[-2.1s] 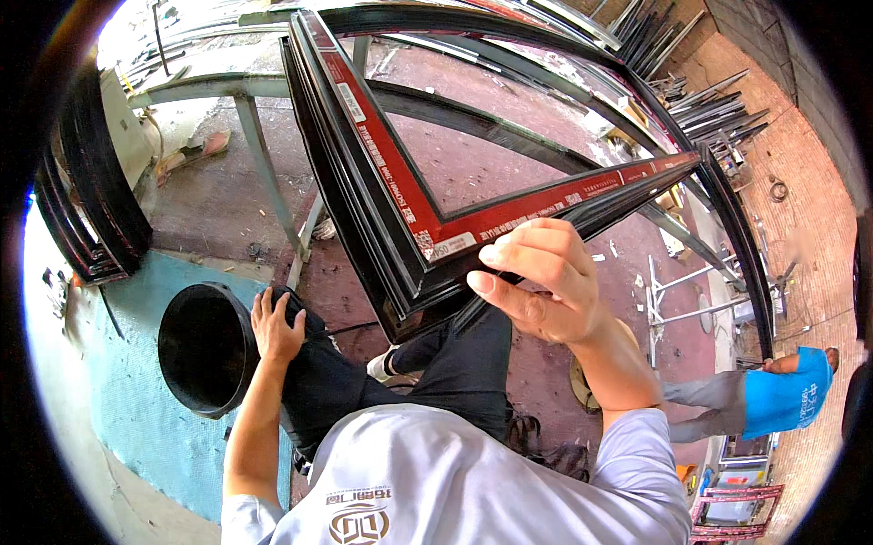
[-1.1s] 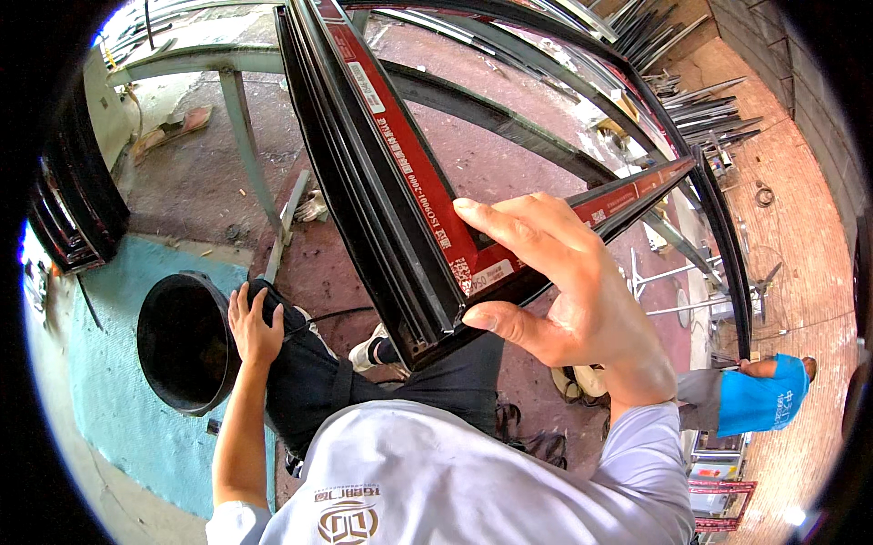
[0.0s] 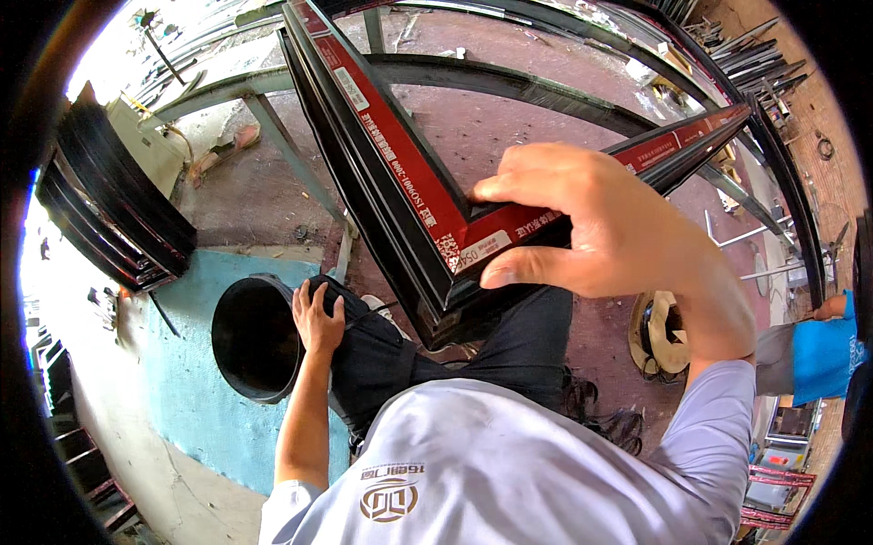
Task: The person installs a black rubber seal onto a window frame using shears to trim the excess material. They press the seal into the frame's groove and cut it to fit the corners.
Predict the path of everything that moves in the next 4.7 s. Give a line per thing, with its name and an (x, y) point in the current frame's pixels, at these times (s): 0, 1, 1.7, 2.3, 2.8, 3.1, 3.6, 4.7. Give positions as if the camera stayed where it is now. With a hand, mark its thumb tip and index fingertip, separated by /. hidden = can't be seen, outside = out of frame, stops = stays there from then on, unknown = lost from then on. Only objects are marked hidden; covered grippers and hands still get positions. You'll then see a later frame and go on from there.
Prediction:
black window frame with red tape: (457, 232) (473, 221) (490, 210) (509, 195) (521, 184) (525, 178) (582, 155) (600, 217)
left hand: (338, 300)/(323, 284) (338, 300)/(323, 282) (331, 302)/(320, 285) (316, 306)/(315, 287) (318, 303)/(317, 284) (318, 298)/(314, 281) (242, 220)/(237, 200) (374, 69)/(334, 100)
right hand: (492, 287)/(494, 195) (546, 252)/(535, 186) (571, 227)/(555, 175) (596, 214)/(574, 164) (610, 203)/(588, 155) (619, 186)/(597, 141) (674, 134)/(649, 130) (644, 153)/(628, 168)

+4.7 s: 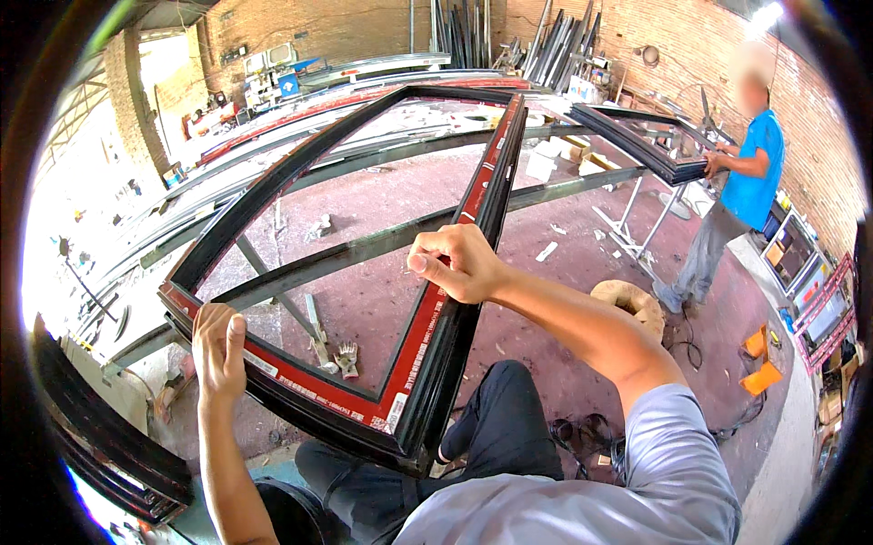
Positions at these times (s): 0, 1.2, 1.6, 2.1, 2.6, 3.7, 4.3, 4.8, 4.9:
black window frame with red tape: (423, 320) (408, 447) (390, 465) (397, 452) stops
black rubber seal strip: hidden hidden hidden hidden hidden (395, 385) (530, 378) (517, 402) (490, 405)
left hand: (238, 314)/(231, 336) (248, 390)/(248, 390) (198, 380)/(215, 352) (372, 486)/(354, 473) (373, 478)/(364, 473) (279, 464)/(266, 457) (325, 483)/(321, 473) (463, 487)/(450, 481) (471, 479)/(458, 473)
right hand: (409, 264)/(425, 271) (502, 293)/(498, 277) (552, 458)/(527, 432) (422, 457)/(415, 451) (421, 405)/(412, 398) (465, 344)/(461, 331) (527, 358)/(526, 343) (509, 390)/(503, 371) (500, 399)/(491, 379)

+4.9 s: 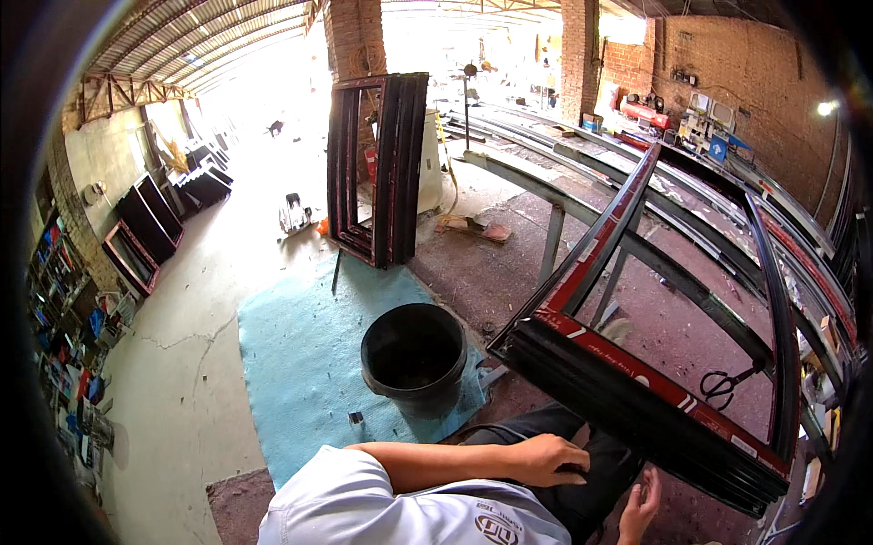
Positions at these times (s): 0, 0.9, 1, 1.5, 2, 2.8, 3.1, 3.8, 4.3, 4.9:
black-handled shears: (724, 386) (724, 386) (724, 386) (724, 386) (724, 386) (724, 386) (724, 386) (724, 386) (719, 398) outside
left hand: (579, 483)/(580, 472) (579, 460)/(588, 451) (568, 448)/(578, 439) (574, 439)/(585, 434) (580, 447)/(592, 445) (561, 482)/(558, 487) (576, 485)/(574, 483) (564, 467)/(561, 472) (562, 461)/(557, 466) (639, 487)/(639, 486)
right hand: (633, 490)/(648, 475) (583, 491)/(605, 476) (587, 490)/(607, 475) (602, 510)/(616, 493) (603, 527)/(617, 510) (583, 521)/(598, 504) (599, 517)/(612, 505) (685, 408)/(702, 405) (701, 390)/(691, 409) outside

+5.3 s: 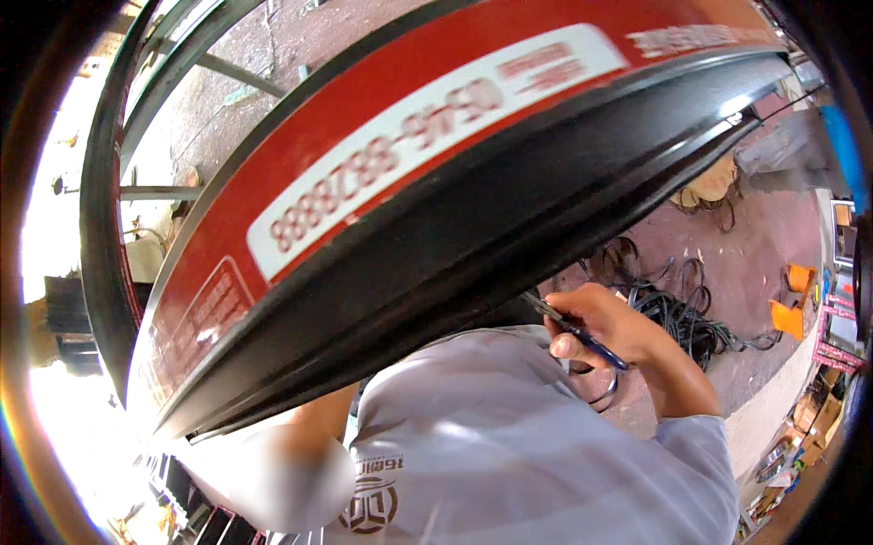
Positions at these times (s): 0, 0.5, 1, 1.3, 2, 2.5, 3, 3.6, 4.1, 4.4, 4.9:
black-handled shears: (573, 330) (589, 362) (566, 346) (555, 349) (552, 351) (550, 350) (546, 354) (551, 294) (406, 48) outside outside
left hand: (463, 282)/(475, 262) (427, 319)/(430, 282) (430, 322)/(432, 288) (448, 300)/(443, 291) (448, 299)/(436, 303) (452, 297)/(440, 296) (453, 303)/(442, 304) (436, 279)/(432, 263) (434, 278)/(434, 262) (435, 282)/(436, 267) (428, 311)/(443, 295)
right hand: (543, 352)/(567, 338) (526, 364)/(560, 338) (526, 363)/(558, 344) (530, 381)/(558, 354) (523, 376)/(560, 362) (526, 379)/(553, 357) (522, 381)/(556, 366) (510, 252)/(534, 259) (423, 95)/(443, 86) (413, 40)/(453, 2) (422, 159)/(424, 128)

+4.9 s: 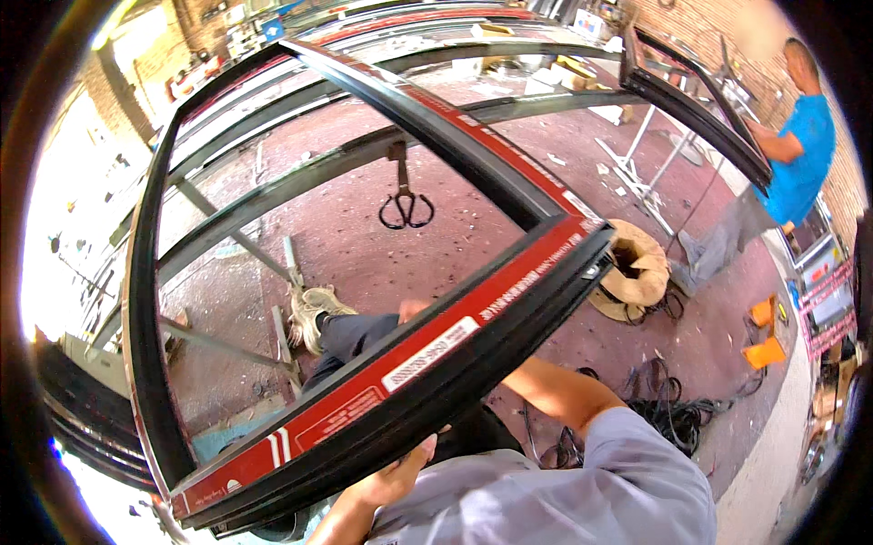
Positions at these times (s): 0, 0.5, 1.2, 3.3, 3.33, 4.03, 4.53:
black window frame with red tape: (402, 375) (402, 375) (402, 375) (437, 256) (439, 257) (431, 267) (407, 280)
black rubber seal strip: hidden (489, 415) (431, 385) (364, 457) (364, 458) (370, 456) (371, 454)
left hand: (426, 440)/(435, 429) (449, 495)/(468, 480) (266, 455)/(268, 418) (457, 279)/(452, 213) (458, 279)/(454, 213) (470, 270)/(428, 223) (388, 338)/(396, 299)
right hand: (409, 334)/(407, 310) (471, 418)/(467, 409) (409, 400)/(414, 381) (408, 450)/(396, 440) stops

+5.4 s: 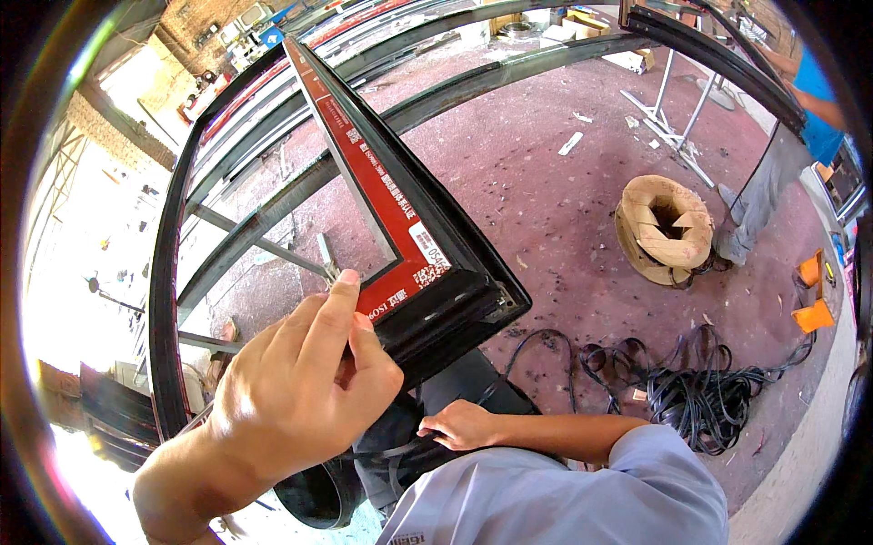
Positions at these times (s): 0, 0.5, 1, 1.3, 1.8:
black window frame with red tape: (389, 286) (366, 297) (362, 293) (361, 294) (349, 311)
left hand: (350, 331)/(342, 330) (384, 357)/(342, 289) (393, 320)/(358, 297) (401, 313)/(359, 294) (371, 340)/(334, 321)
right hand: (432, 441)/(422, 431) (432, 439)/(423, 428) (415, 439)/(404, 428) (421, 440)/(402, 430) (423, 441)/(410, 428)

